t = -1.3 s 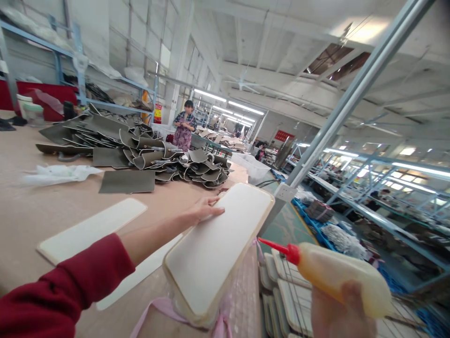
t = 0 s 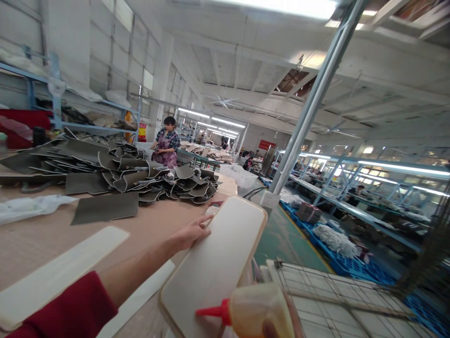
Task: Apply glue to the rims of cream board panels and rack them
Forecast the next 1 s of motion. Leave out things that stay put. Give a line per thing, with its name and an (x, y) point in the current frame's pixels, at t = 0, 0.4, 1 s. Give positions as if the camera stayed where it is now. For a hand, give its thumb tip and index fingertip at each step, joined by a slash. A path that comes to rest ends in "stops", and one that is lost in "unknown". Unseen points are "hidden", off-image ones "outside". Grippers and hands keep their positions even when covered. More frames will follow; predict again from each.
glue squeeze bottle with red nozzle: hidden (287, 260) (262, 296)
cream rounded board panel: (214, 263) (218, 271) (216, 258)
left hand: (215, 234)/(213, 216) (224, 238)/(228, 229) (219, 231)/(224, 226)

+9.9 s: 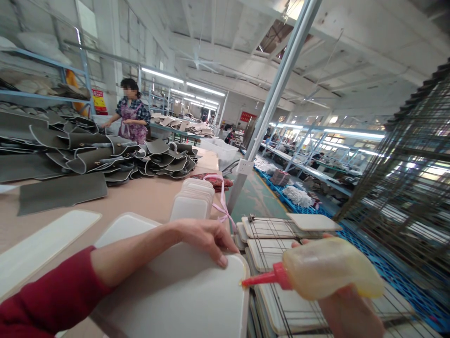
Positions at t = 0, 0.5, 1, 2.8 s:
glue squeeze bottle with red nozzle: (327, 269) (326, 282) (327, 291) (313, 266)
cream rounded board panel: (176, 296) (175, 294) (170, 289) (182, 270)
left hand: (232, 271)/(237, 274) (228, 260)/(234, 264) (225, 251)/(230, 255) (212, 211)/(216, 207)
right hand: (338, 263)/(311, 249) (338, 289)/(321, 257) (340, 264)/(318, 252) (317, 269)/(322, 250)

